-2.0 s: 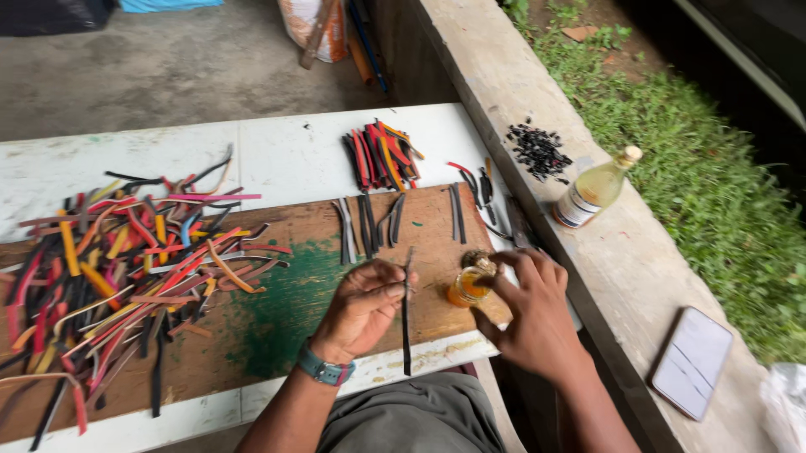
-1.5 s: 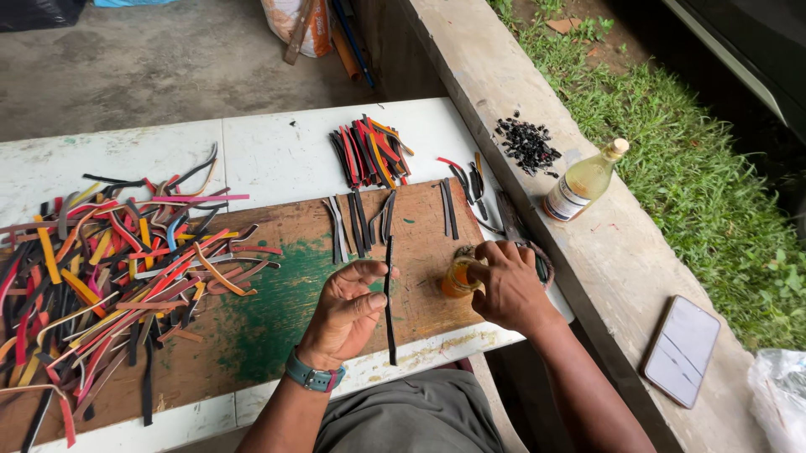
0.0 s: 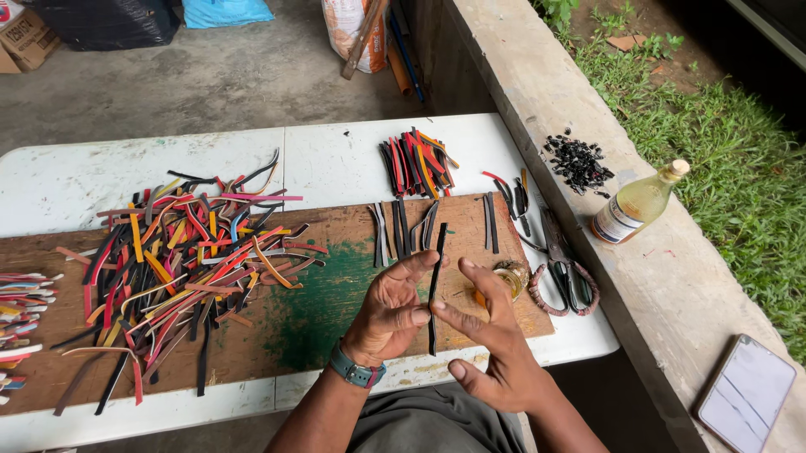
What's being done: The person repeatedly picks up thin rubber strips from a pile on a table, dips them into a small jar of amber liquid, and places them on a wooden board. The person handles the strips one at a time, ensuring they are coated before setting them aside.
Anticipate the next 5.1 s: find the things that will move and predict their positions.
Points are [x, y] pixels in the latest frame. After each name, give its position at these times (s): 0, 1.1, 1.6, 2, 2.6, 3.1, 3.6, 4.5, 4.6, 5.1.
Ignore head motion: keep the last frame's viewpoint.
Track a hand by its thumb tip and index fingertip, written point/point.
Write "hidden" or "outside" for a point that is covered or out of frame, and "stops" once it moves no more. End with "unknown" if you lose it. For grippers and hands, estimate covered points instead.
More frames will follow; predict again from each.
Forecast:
long black rubber strip: [435, 289] [432, 280] [457, 257] [476, 237] [476, 224] stops
long black rubber strip: hidden hidden hidden hidden hidden hidden hidden [321, 255] [361, 272] [434, 307]
left hand: [424, 315]/[431, 256] [420, 327]/[437, 244] [453, 270]/[458, 235] [474, 231]/[472, 215] [459, 259]/[451, 237] [236, 276]/[231, 274] [243, 243]/[242, 246] [315, 249]/[312, 232] [353, 265]/[353, 248] [426, 287]/[427, 260]
right hand: [453, 366]/[437, 312] [441, 371]/[432, 321] [587, 310]/[597, 266] [623, 311]/[641, 274] [581, 303]/[593, 271] [521, 307]/[528, 272] [507, 314]/[512, 278] [501, 319]/[500, 286] [507, 315]/[509, 280] [506, 325]/[506, 290]

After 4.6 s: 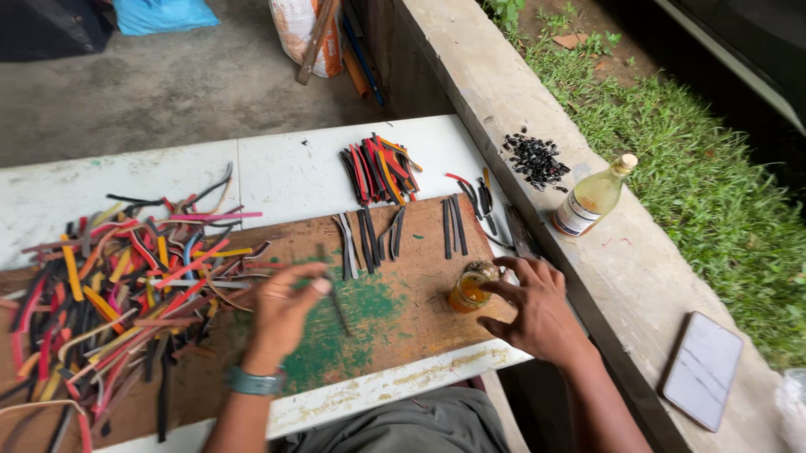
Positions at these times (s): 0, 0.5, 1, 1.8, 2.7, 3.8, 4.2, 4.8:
long black rubber strip: [332, 292] [410, 324] [424, 345] [410, 339] [413, 335] [412, 335] [406, 328] [407, 310]
left hand: [325, 285]/[323, 268] [401, 303]/[401, 276] [416, 324]/[422, 292] [405, 318]/[410, 289] [408, 330]/[417, 287] [409, 328]/[419, 283] [403, 321]/[410, 288] [398, 316]/[403, 276]
right hand: [484, 325]/[484, 288] [483, 337]/[481, 301] [460, 351]/[449, 290] [455, 358]/[450, 320] [468, 358]/[449, 292] [446, 336]/[441, 278] [441, 342]/[434, 285] [437, 364]/[428, 322]

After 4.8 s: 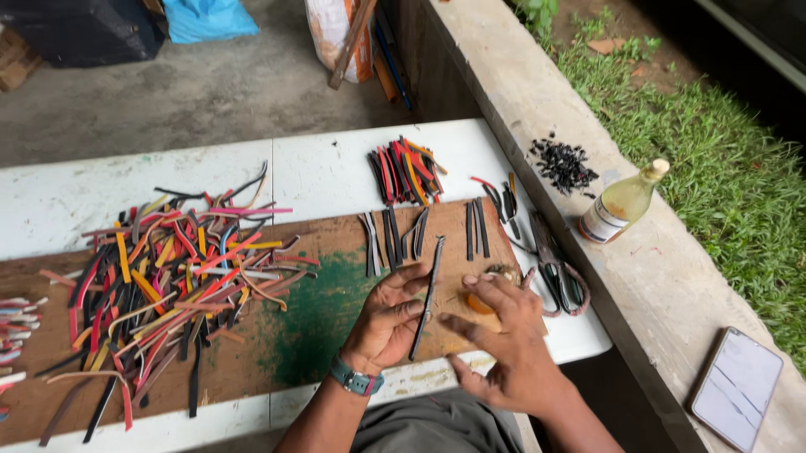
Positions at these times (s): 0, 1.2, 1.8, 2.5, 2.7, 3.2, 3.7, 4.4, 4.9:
long black rubber strip: [428, 298] [442, 278] [439, 279] [431, 279] [433, 282] [423, 284] [414, 277] [436, 265] [459, 228]
left hand: [420, 304]/[425, 266] [429, 314]/[440, 258] [424, 325]/[438, 255] [416, 323]/[429, 255] [417, 326]/[432, 258] [412, 328]/[424, 261] [409, 319]/[415, 259] [425, 305]/[431, 254] [460, 245]/[456, 216]
right hand: [457, 351]/[449, 310] [459, 364]/[446, 309] [450, 375]/[441, 332] [439, 382]/[429, 332] [438, 366]/[429, 324] [437, 386]/[426, 340] [498, 303]/[492, 277] [480, 380]/[467, 338] [557, 338]/[563, 297]

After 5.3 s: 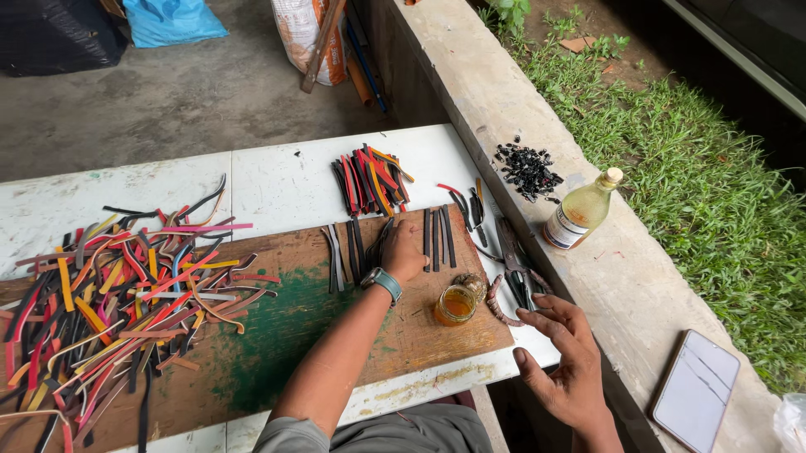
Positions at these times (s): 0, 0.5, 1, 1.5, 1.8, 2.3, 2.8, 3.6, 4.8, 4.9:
left hand: [427, 257]/[415, 227] [353, 339]/[350, 325] [198, 322]/[186, 308] [133, 296]/[127, 292] [173, 301]/[167, 298] [219, 321]/[219, 316] [120, 293]/[114, 285] [180, 230]/[178, 232] [365, 299]/[357, 302] [367, 301]/[359, 302]
right hand: [515, 350]/[522, 316] [485, 340]/[492, 308] [464, 340]/[468, 306] [462, 336]/[466, 305] [460, 330]/[462, 301] [459, 334]/[461, 301] [456, 331]/[459, 302] [453, 331]/[454, 296] [469, 342]/[468, 309] [470, 343]/[472, 312]

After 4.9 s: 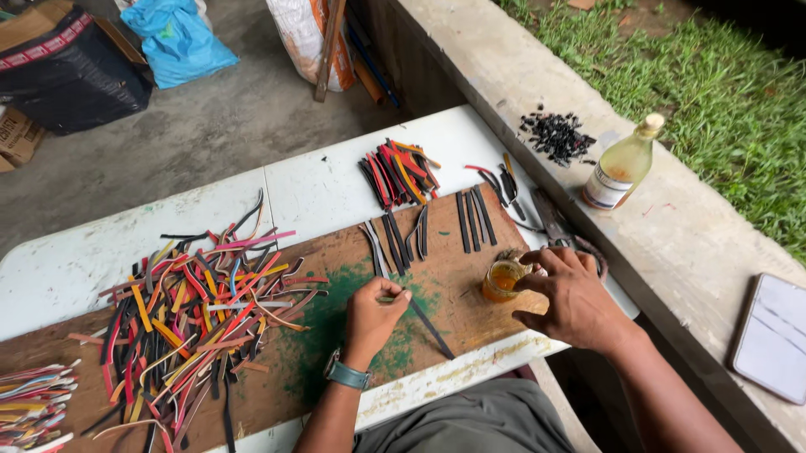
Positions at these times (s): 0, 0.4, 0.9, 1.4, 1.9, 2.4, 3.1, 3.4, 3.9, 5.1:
long black rubber strip: [424, 320] [435, 336] [433, 309] [439, 286] [449, 297] [446, 333] [438, 334] [425, 337] [429, 329] [422, 313]
left hand: [406, 293]/[398, 295] [435, 320]/[412, 324] [433, 300]/[429, 291] [437, 281]/[429, 269] [442, 283]/[432, 271] [439, 321]/[444, 276] [434, 320]/[438, 276] [418, 323]/[418, 286] [424, 328]/[427, 283] [414, 314]/[413, 282]
right hand: [516, 319]/[513, 289] [518, 308]/[517, 281] [511, 327]/[505, 275] [443, 333]/[454, 288] [465, 323]/[476, 266] [493, 335]/[470, 280] [467, 364]/[450, 315] [498, 308]/[494, 279] [505, 304]/[499, 274] [475, 336]/[469, 300]

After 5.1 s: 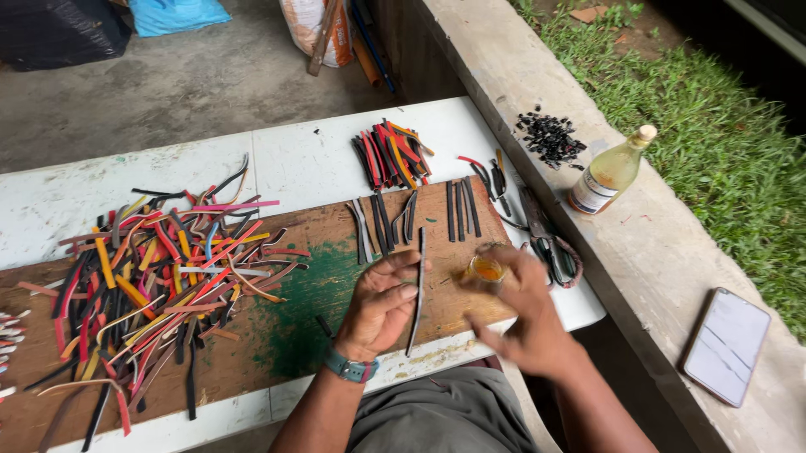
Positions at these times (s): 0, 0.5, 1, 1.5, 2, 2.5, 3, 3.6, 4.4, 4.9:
long black rubber strip: [418, 292] [413, 284] [422, 265] [442, 273] [442, 268] [434, 262] [431, 256] [444, 216] [434, 222] [434, 222]
left hand: [411, 292]/[413, 260] [401, 297]/[401, 262] [411, 287]/[411, 242] [429, 301]/[435, 244] [429, 301]/[437, 238] [424, 304]/[430, 230] [428, 296]/[423, 232] [436, 232]/[445, 196] [362, 340]/[367, 322] [198, 301]/[181, 284]
right hand: [469, 320]/[467, 284] [484, 298]/[488, 266] [500, 308]/[497, 271] [478, 352]/[462, 284] [466, 354]/[448, 305] [454, 384]/[440, 343] [460, 385]/[449, 326] [567, 310]/[589, 262] [501, 303]/[508, 260] [500, 310]/[507, 270]

